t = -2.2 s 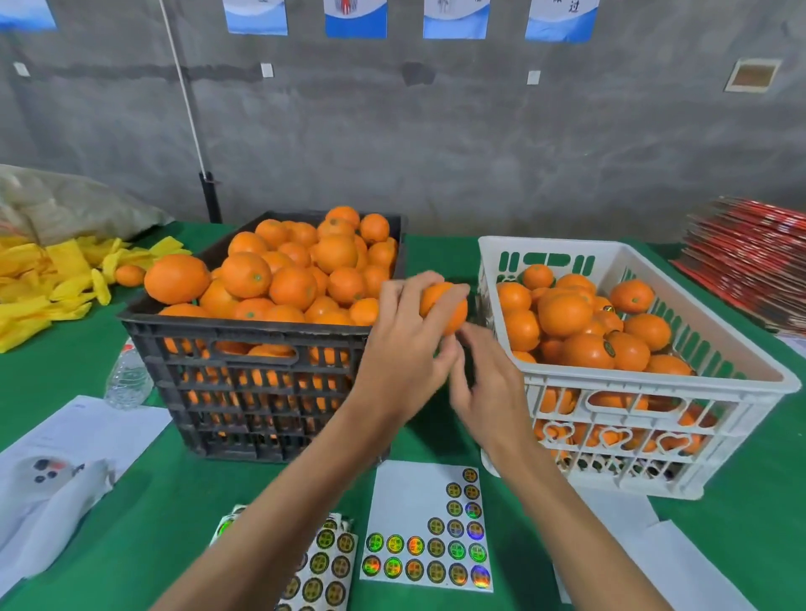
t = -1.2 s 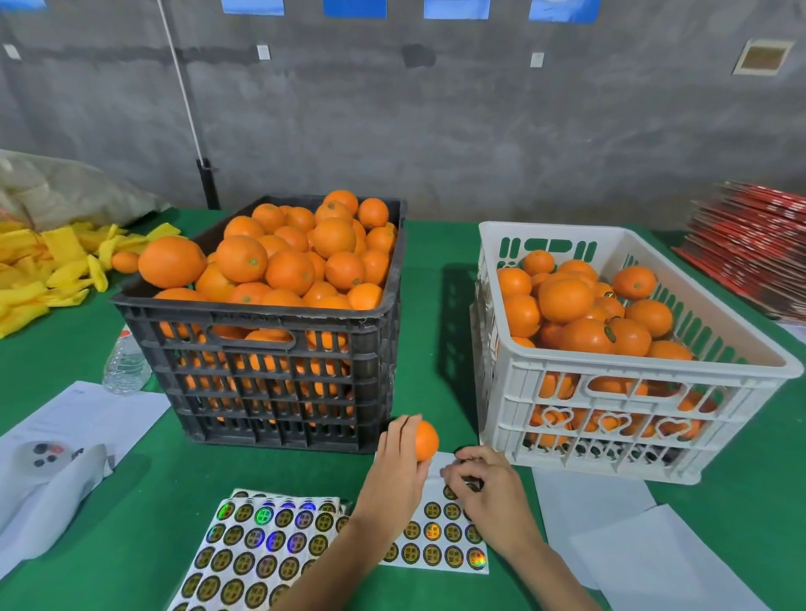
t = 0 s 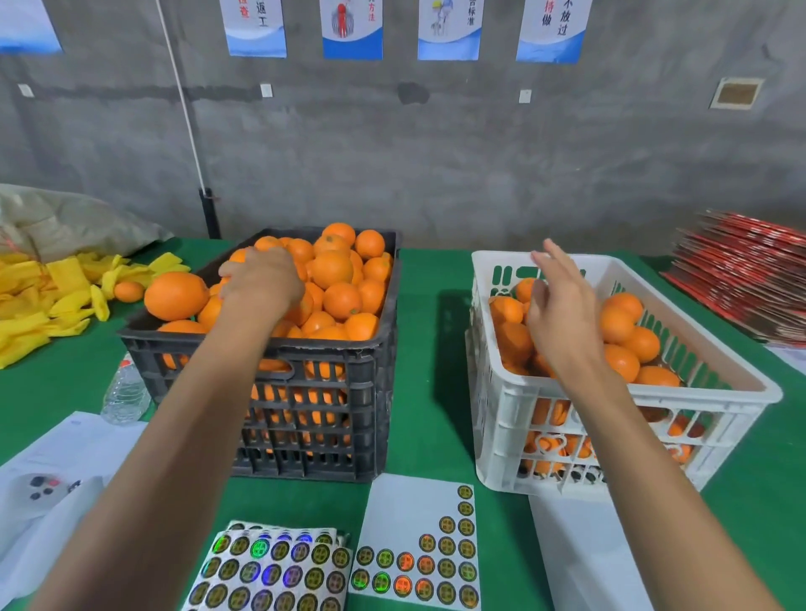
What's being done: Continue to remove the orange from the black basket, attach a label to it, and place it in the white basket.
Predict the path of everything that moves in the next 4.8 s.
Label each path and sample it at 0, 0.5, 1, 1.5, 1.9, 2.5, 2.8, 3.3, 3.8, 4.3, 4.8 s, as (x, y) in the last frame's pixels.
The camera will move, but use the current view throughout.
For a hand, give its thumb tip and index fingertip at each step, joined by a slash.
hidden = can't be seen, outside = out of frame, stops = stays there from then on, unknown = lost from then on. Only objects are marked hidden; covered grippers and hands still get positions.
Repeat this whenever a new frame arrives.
orange: (553, 325) (654, 346) stops
orange: (325, 288) (411, 285) (421, 463) (414, 464) (415, 461) (443, 338) (512, 274) (589, 294) stops
orange: (300, 306) (300, 306) (300, 306) (300, 306) (300, 306) (300, 306) (300, 306) (344, 268) (434, 435) (419, 466) (415, 466)
left hand: (280, 286)/(272, 263) (422, 309)/(422, 265) (433, 478)/(427, 443) (425, 485)/(425, 444) (431, 472)/(426, 434) (442, 356)/(434, 306) (399, 293)/(399, 254) (361, 288)/(347, 243) (441, 459)/(431, 410) (430, 484)/(417, 437) (427, 484)/(413, 438)
right hand: (543, 283)/(537, 254) (452, 344)/(441, 310) (456, 494)/(461, 499) (443, 485)/(455, 493) (459, 459)/(454, 466) (430, 347)/(456, 316) (510, 283)/(523, 253) (455, 309)/(452, 287) (444, 461)/(449, 432) (443, 515)/(459, 490) (443, 518)/(461, 508)

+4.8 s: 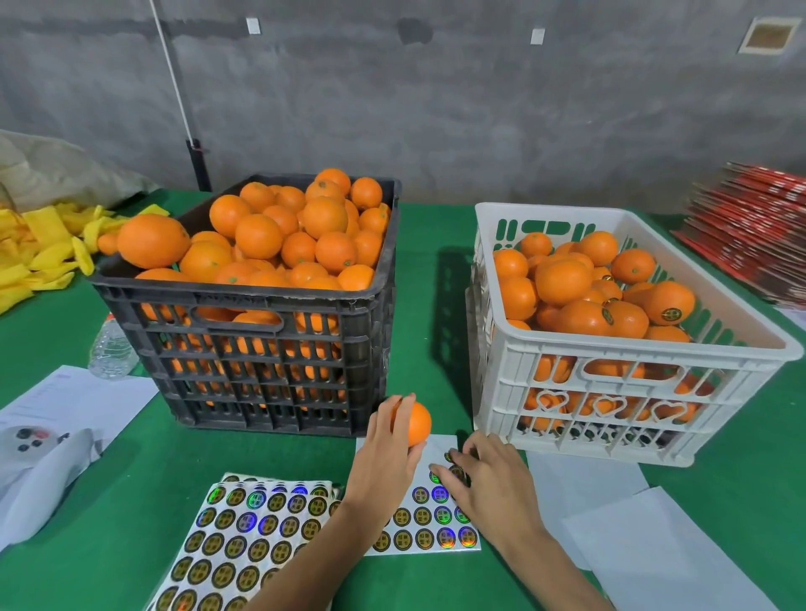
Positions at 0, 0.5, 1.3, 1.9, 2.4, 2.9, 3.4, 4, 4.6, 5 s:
orange: (412, 422) (412, 423) (467, 264) (627, 277) stops
orange: hidden (265, 280) (265, 280) (323, 248) (383, 214) (416, 410) (408, 421) (407, 423) (419, 414) (445, 292)
round holographic sticker: hidden hidden hidden (459, 474) (459, 474) hidden hidden (455, 470) (455, 395) (502, 353)
left hand: (424, 439)/(410, 394) (424, 438)/(410, 393) (462, 286)/(448, 212) (287, 281)/(282, 286) (390, 202)/(374, 180) (433, 422)/(412, 380) (423, 433)/(402, 392) (423, 436)/(403, 395) (436, 428)/(415, 385) (441, 320)/(432, 253)
right hand: (439, 471)/(457, 462) (444, 452)/(449, 465) (454, 267)/(490, 227) (514, 265)/(510, 246) (417, 278)/(439, 219) (432, 451)/(441, 412) (426, 485)/(429, 474) (427, 478)/(429, 471) (457, 408)/(459, 404) (437, 313)/(463, 278)

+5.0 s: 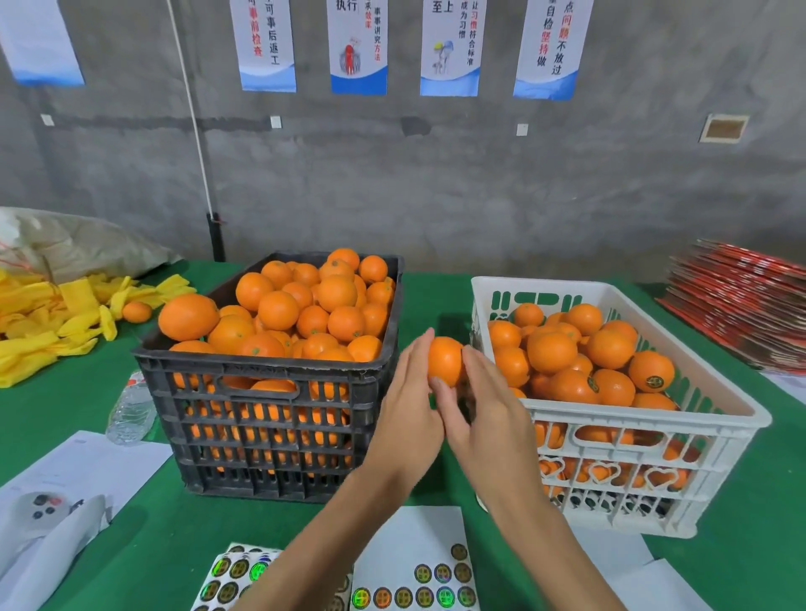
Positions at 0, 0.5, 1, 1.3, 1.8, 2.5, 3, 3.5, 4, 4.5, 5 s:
orange: (445, 362) (583, 320) stops
orange: (336, 292) (343, 289) (392, 259) (447, 383) (422, 491) (422, 492) (421, 494) (420, 496) (418, 493) (447, 346) (526, 309)
round holographic sticker: (500, 418) (550, 369) (597, 323) stops
left hand: (442, 389)/(433, 329) (359, 295)/(337, 263) (407, 275)/(378, 232) (455, 406)/(429, 358) (436, 511)/(409, 472) (436, 512)/(406, 469) (435, 512)/(404, 471) (434, 516)/(402, 472) (433, 514)/(401, 470) (451, 373)/(422, 320) (362, 332)/(363, 309)
right hand: (438, 383)/(460, 351) (528, 313)/(522, 283) (461, 308)/(474, 274) (457, 396)/(468, 371) (445, 562)/(457, 524) (450, 549)/(452, 550) (447, 566)/(460, 565) (442, 567)/(450, 563) (467, 520)/(461, 529) (445, 367)/(471, 333) (518, 312)/(519, 289)

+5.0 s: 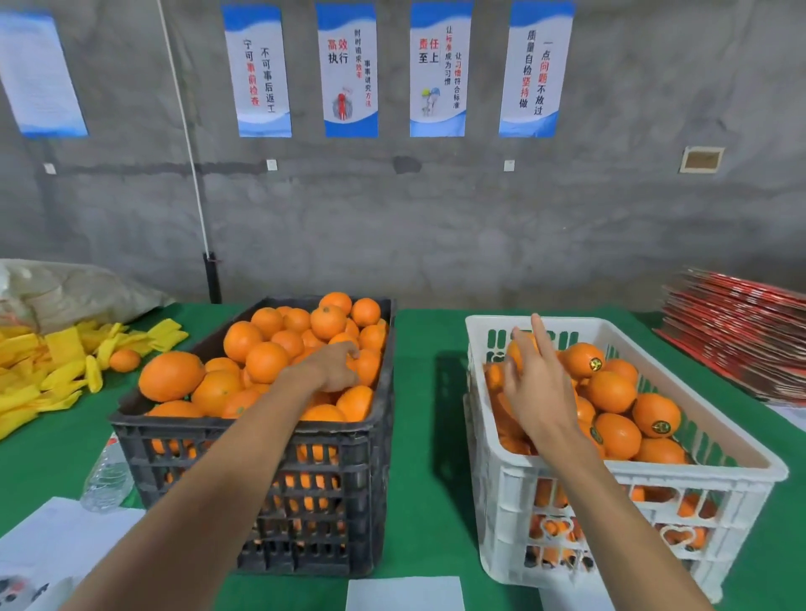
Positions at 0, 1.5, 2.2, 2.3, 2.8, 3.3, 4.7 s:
orange: hidden (408, 556) (429, 513) (430, 476) (505, 347) (493, 353) (493, 353)
orange: (310, 402) (310, 402) (310, 402) (310, 402) (335, 386) (360, 369) (410, 566)
partly used sticker sheet: (405, 596) outside outside outside outside outside outside
left hand: (354, 381)/(355, 356) (419, 581)/(402, 526) (446, 544)/(423, 487) (437, 507)/(419, 447) (380, 381)/(376, 364) (383, 366)/(361, 352) (421, 588)/(400, 535)
right hand: (513, 358)/(513, 334) outside (446, 534)/(449, 509) (437, 492)/(441, 470) (498, 363)/(519, 330) (439, 361)/(449, 328) outside

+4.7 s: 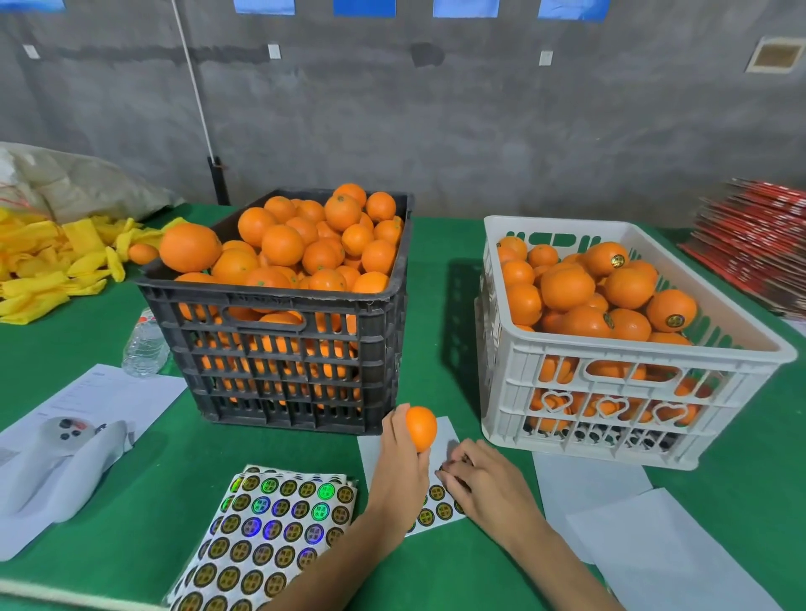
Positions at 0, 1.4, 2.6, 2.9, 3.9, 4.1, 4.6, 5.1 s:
orange: (418, 428) (410, 432) (501, 249) (541, 239) (547, 257) stops
orange: (370, 283) (370, 283) (376, 284) (377, 284) (443, 407) (418, 422) (412, 418) (411, 418)
partly used sticker sheet: (426, 479) (418, 483) (416, 449) (416, 449) (416, 449) (419, 485) stops
left hand: (427, 445)/(411, 405) (422, 452)/(402, 407) (424, 252)/(437, 226) (371, 292)/(381, 265) (447, 430)/(432, 377) (431, 440)/(412, 395) (432, 432)/(397, 392) (433, 432)/(399, 393)
right hand: (437, 484)/(444, 478) (429, 454)/(425, 454) (496, 258)/(519, 230) (507, 261)/(502, 248) (452, 416)/(456, 390) (440, 445)/(435, 428) (434, 434)/(435, 434) (427, 440)/(434, 435)

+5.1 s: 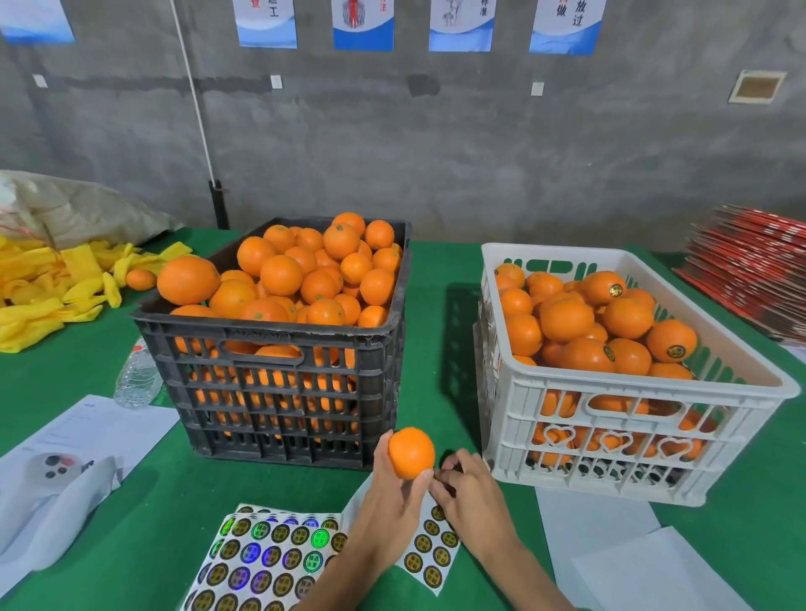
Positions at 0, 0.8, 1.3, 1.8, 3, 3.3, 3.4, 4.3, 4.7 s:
orange: (411, 452) (464, 332) (550, 267) (524, 264) stops
orange: (281, 275) (281, 275) (335, 269) (414, 261) (416, 454) (415, 455) (416, 456) (421, 446) (459, 320)
partly used sticker sheet: (416, 527) (446, 466) (446, 466) (446, 466) (419, 516) (416, 521) (417, 519) (407, 522) (407, 522)
left hand: (433, 469)/(398, 426) (475, 357)/(447, 297) (304, 283)/(293, 251) (432, 283)/(409, 232) (429, 467)/(408, 426) (429, 467)/(408, 427) (430, 468)/(409, 428) (434, 459)/(417, 418) (453, 354)/(447, 295)
right hand: (427, 476)/(434, 469) (454, 342)/(483, 308) (516, 283)/(518, 261) (440, 298)/(441, 267) (438, 486)/(450, 490) (439, 477)/(448, 497) (442, 479)/(448, 496) (459, 452)/(450, 462) (451, 332)/(466, 314)

